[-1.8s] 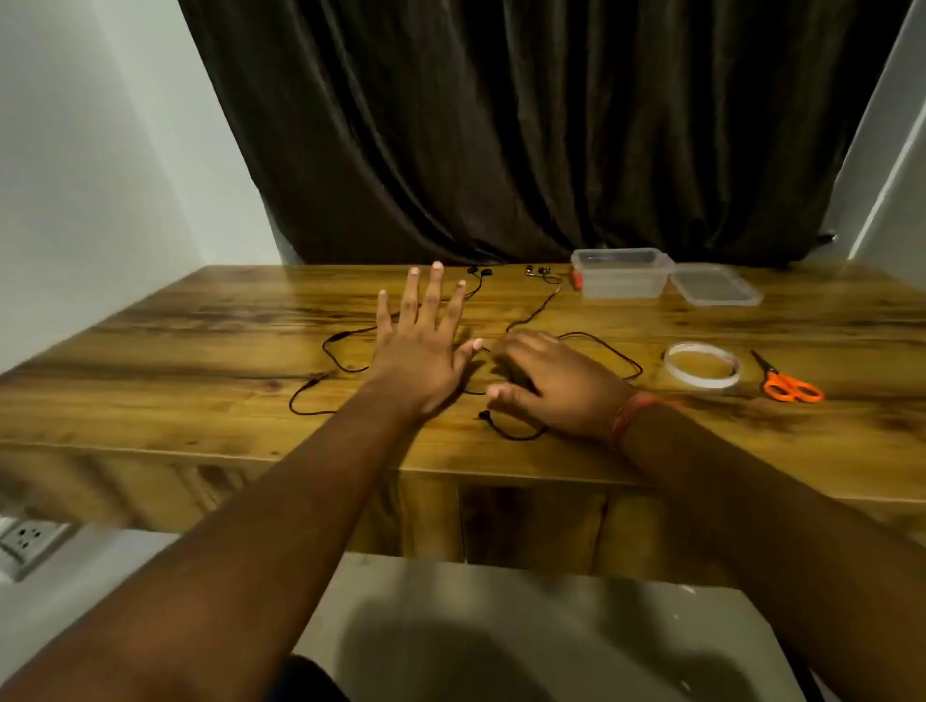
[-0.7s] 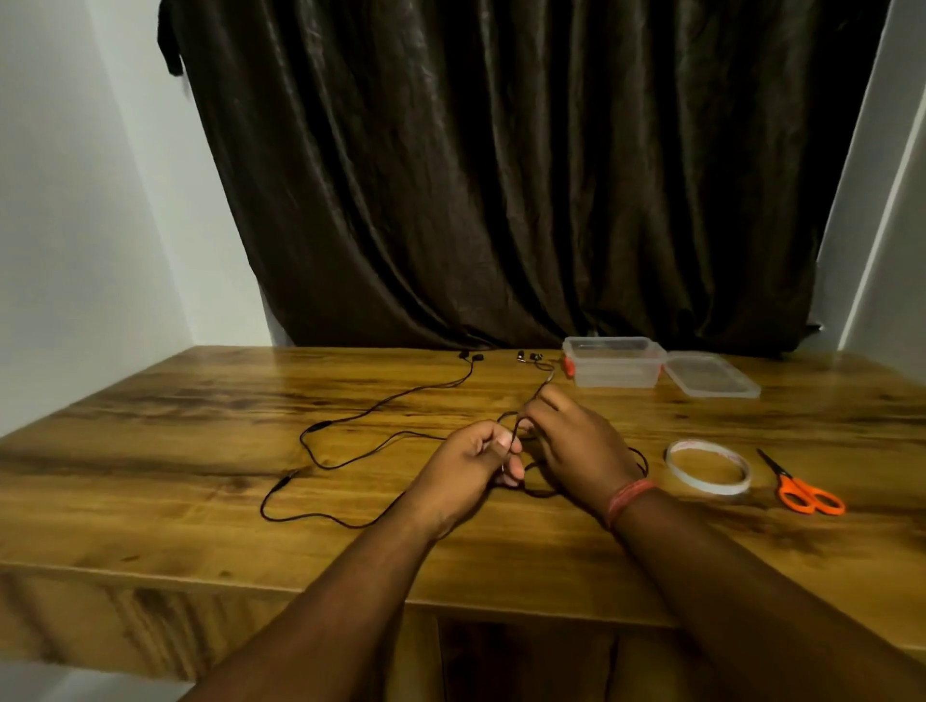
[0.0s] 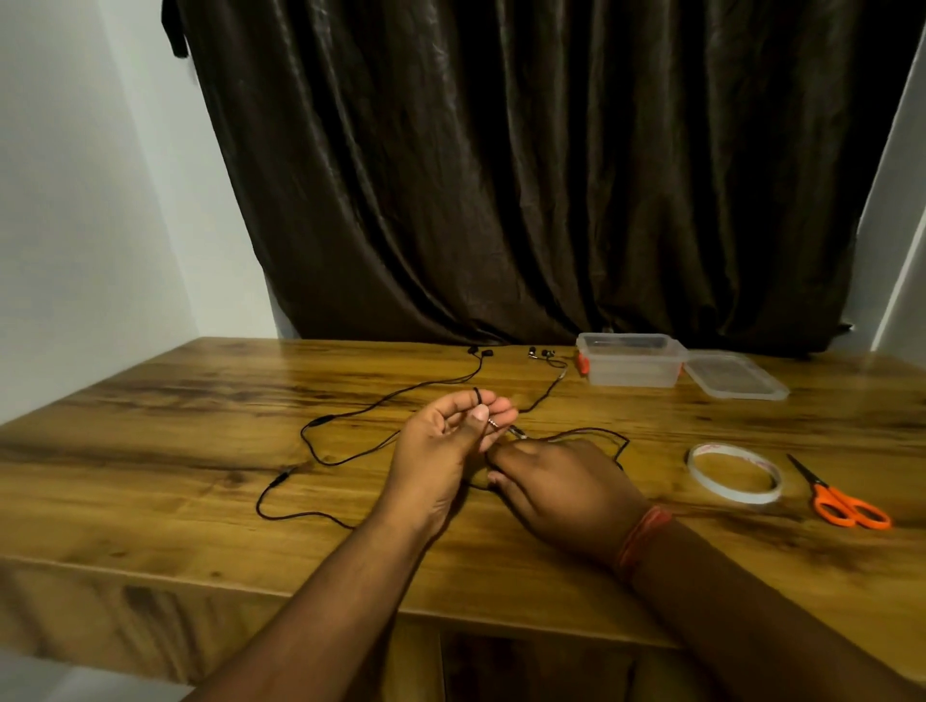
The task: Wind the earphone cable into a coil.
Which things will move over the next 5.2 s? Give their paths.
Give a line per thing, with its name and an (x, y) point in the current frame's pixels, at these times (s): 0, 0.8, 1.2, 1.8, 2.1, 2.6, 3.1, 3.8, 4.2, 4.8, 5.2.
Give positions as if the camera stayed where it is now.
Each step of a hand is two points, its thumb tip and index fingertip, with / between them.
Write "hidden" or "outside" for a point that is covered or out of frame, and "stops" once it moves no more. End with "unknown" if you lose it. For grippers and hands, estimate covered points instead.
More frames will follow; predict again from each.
black earphones with silver earbuds: (509, 430) (524, 446) (485, 430) (518, 443) (516, 435) (485, 411) (468, 418) (448, 437) (525, 432) (484, 409) (466, 427)
left hand: (484, 411)/(489, 395) (519, 449)/(540, 440) (472, 407)/(480, 384) (510, 445)/(532, 453) (509, 440)/(527, 452) (465, 404)/(475, 401) (433, 389)/(446, 383) (424, 387)/(439, 384) (494, 437)/(513, 455) (465, 405)/(480, 405) (449, 396)/(462, 391)
right hand: (489, 476)/(486, 466) (540, 429)/(528, 429) (499, 477)/(496, 462) (531, 435)/(532, 432) (543, 422)/(530, 409) (532, 431)/(523, 425) (508, 466)/(520, 483) (482, 533)/(453, 515) (587, 396)/(564, 344) (520, 446)/(502, 415) (494, 496)/(477, 461)

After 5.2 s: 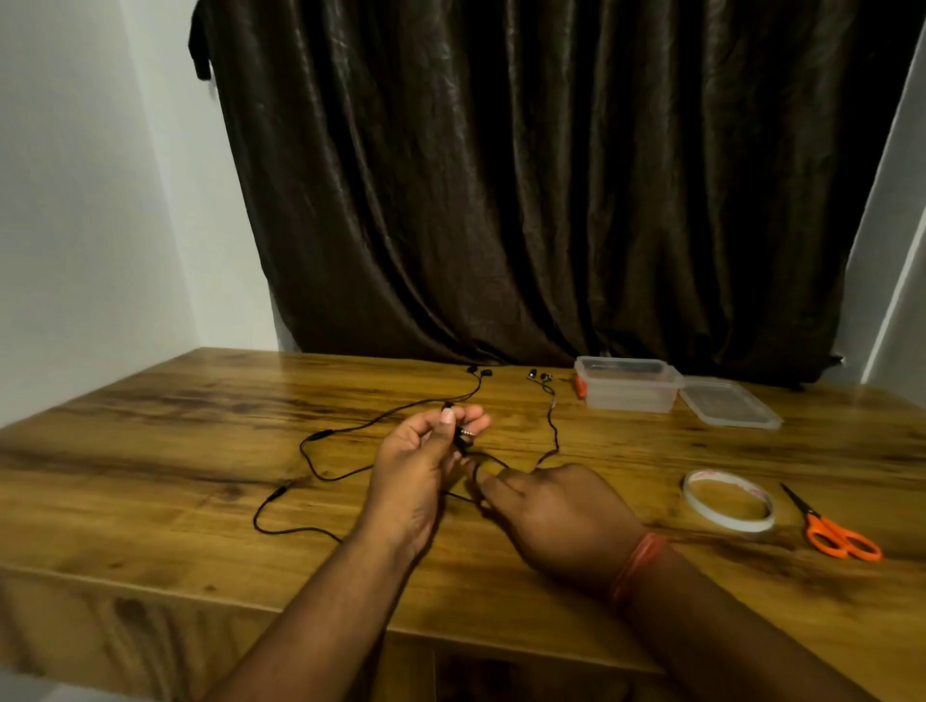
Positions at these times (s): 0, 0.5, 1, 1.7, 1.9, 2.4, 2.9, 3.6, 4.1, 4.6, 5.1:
black earphones with silver earbuds: (466, 446) (516, 469) (493, 445) (503, 472) (517, 480) (482, 436) (490, 443) (525, 471) (484, 436) (500, 454) (518, 479)
left hand: (451, 414)/(463, 410) (506, 464)/(522, 480) (488, 439)/(500, 433) (497, 445)/(520, 462) (509, 457)/(534, 479) (474, 429)/(494, 413) (486, 440)/(510, 430) (516, 467)/(530, 472) (477, 430)/(491, 411) (495, 450)/(517, 443) (520, 469)/(536, 475)
right hand: (492, 516)/(476, 480) (534, 454)/(527, 452) (509, 478)/(502, 473) (514, 470)/(505, 468) (534, 446)/(529, 445) (502, 480)/(498, 472) (500, 502)/(503, 500) (535, 451)/(528, 460) (500, 501)/(506, 494) (514, 476)/(508, 474) (525, 462)/(520, 463)

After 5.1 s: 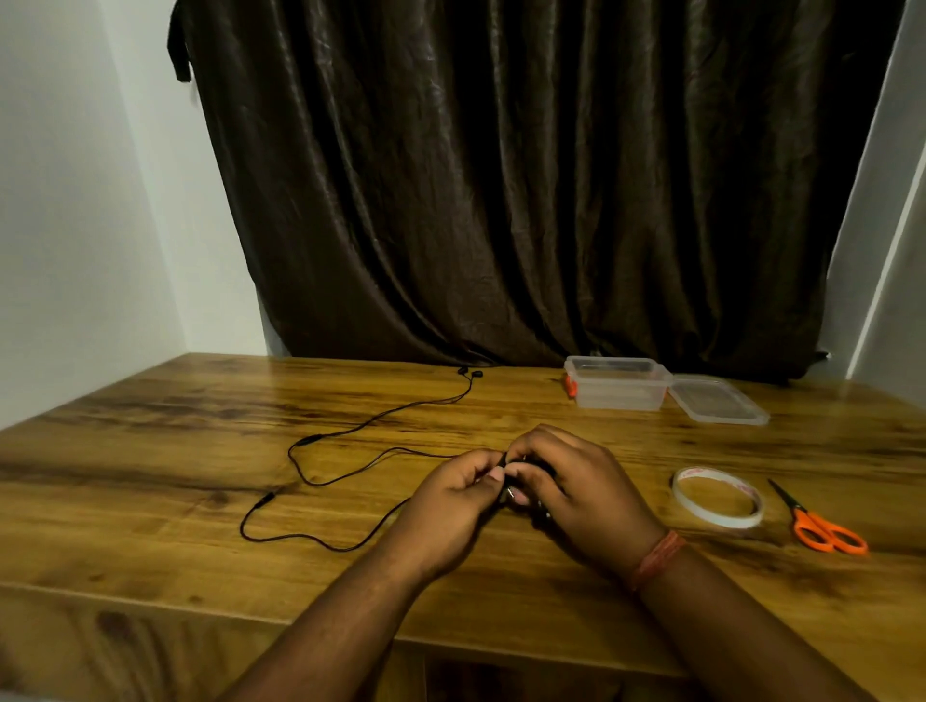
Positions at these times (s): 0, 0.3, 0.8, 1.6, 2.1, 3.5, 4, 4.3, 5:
left hand: (508, 470)/(525, 476) (513, 477)/(526, 491) (490, 462)/(508, 469) (484, 462)/(502, 467) (493, 469)/(512, 471) (497, 466)/(514, 468) (491, 466)/(507, 474) (497, 466)/(513, 474) (493, 450)/(499, 445)
right hand: (513, 464)/(509, 465) (521, 452)/(516, 459) (528, 445)/(517, 444) (516, 456)/(507, 441) (505, 472)/(497, 459) (504, 473)/(498, 448) (506, 486)/(501, 456) (505, 484)/(500, 461) (514, 468)/(508, 450)

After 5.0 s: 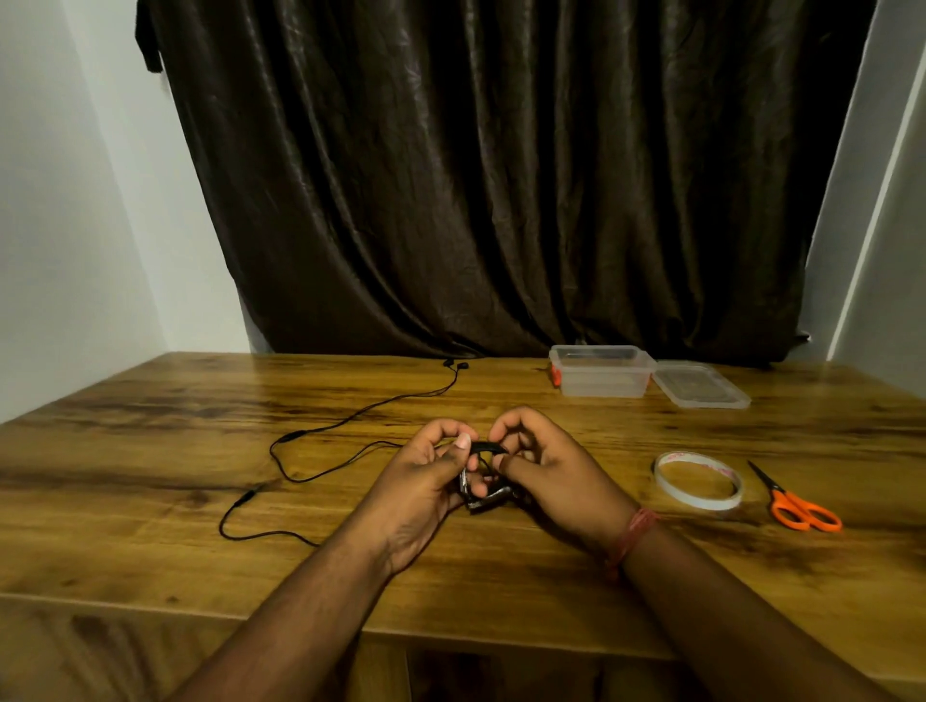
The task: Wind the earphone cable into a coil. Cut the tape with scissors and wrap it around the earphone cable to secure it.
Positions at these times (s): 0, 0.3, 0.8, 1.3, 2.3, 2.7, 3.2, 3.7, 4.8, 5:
left hand: (472, 440)/(479, 435) (475, 442)/(480, 437) (479, 444)/(486, 439) (480, 458)/(486, 441) (472, 470)/(477, 454) (479, 461)/(491, 443) (484, 466)/(498, 453) (478, 463)/(482, 453) (458, 428)/(484, 454) (445, 418)/(475, 443)
right hand: (495, 458)/(488, 440) (495, 460)/(489, 445) (490, 457)/(487, 438) (493, 451)/(480, 441) (491, 460)/(482, 457) (495, 448)/(486, 448) (499, 442)/(491, 447) (495, 447)/(487, 447) (497, 446)/(493, 441) (539, 419)/(530, 411)

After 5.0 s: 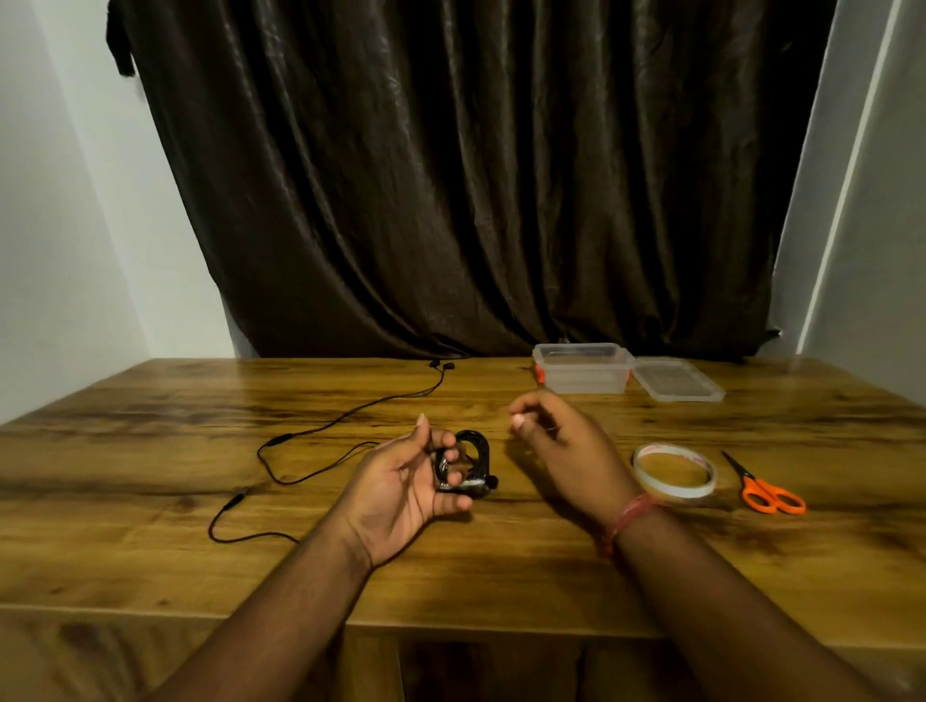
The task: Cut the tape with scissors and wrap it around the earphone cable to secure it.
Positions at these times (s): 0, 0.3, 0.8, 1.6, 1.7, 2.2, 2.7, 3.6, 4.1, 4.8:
black earphones with silver earbuds: (466, 465) (457, 458) (443, 437) (456, 442) (456, 441) (455, 445) (449, 430) (444, 443) (447, 449) (448, 452)
roll of clear tape: (674, 470) (652, 457) (524, 440) (494, 453) (494, 454) (495, 453) (498, 454) (501, 456) (497, 474) (497, 479)
orange-handled scissors: (761, 491) (761, 491) (761, 491) (761, 491) (761, 491) (761, 491) (761, 491) (761, 491) (755, 487) (697, 498)
left hand: (431, 417)/(460, 440) (417, 413)/(447, 431) (476, 449)/(467, 436) (469, 451)/(470, 456) (470, 451)/(469, 456) (471, 454)/(472, 461) (457, 452)/(464, 454) (433, 427)/(442, 429) (438, 435)/(446, 430) (437, 437)/(445, 433)
right hand: (521, 415)/(512, 408) (635, 467)/(643, 454) (525, 453)/(524, 454) (502, 471)/(500, 468) (502, 470)/(500, 468) (513, 458)/(505, 460) (528, 445)/(517, 453) (543, 436)/(530, 444) (725, 461)/(747, 454) (701, 510)/(728, 507)

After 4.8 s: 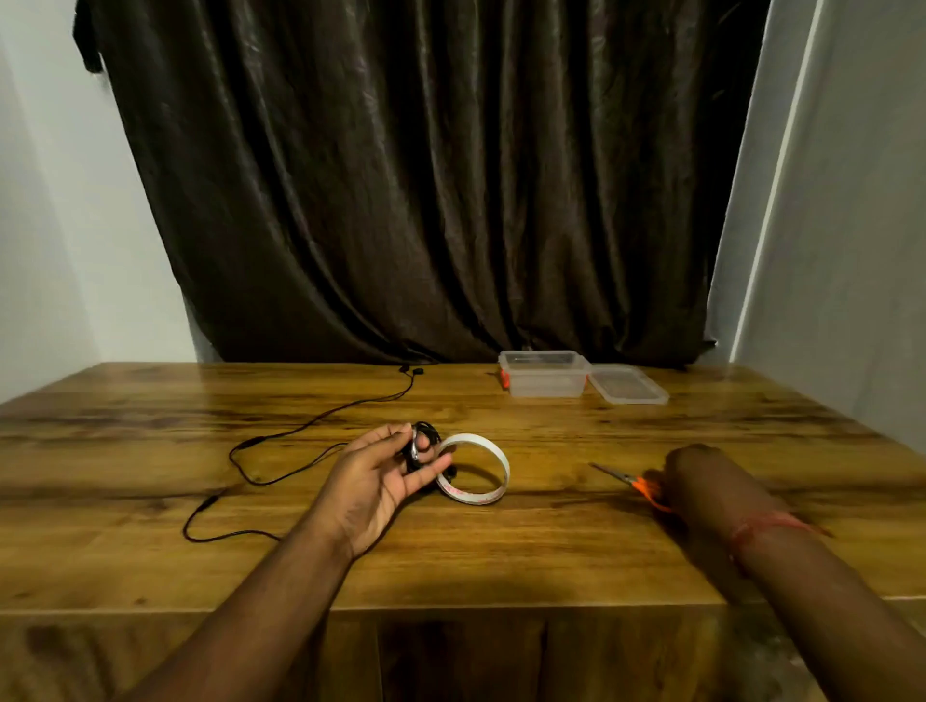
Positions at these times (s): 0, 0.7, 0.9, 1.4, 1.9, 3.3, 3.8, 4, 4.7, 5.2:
black earphones with silver earbuds: (424, 449) (412, 444) (408, 440) (402, 438) (405, 441) (410, 442) (413, 443) (417, 446) (421, 452) (439, 468)
roll of clear tape: (472, 469) (459, 454) (459, 452) (457, 445) (461, 450) (456, 457) (465, 464) (527, 459) (566, 463) (569, 463)
orange-handled scissors: (644, 486) (515, 436) (425, 472) (414, 458) (421, 456) (640, 480) stops
left hand: (414, 434)/(422, 431) (403, 427)/(407, 426) (403, 426)/(408, 427) (396, 420)/(405, 418) (398, 421)/(408, 416) (395, 425)/(400, 425) (402, 426)/(409, 430) (402, 425)/(410, 430) (406, 429)/(414, 434) (448, 461)/(446, 468)
right hand: (648, 498)/(670, 494) (502, 464)/(500, 489) (420, 468)/(399, 524) (413, 455)/(389, 502) (417, 452)/(391, 494) (592, 457)/(611, 439) (487, 462)/(475, 456) (536, 468)/(525, 462) (563, 478)/(557, 465) (455, 458)/(451, 464)

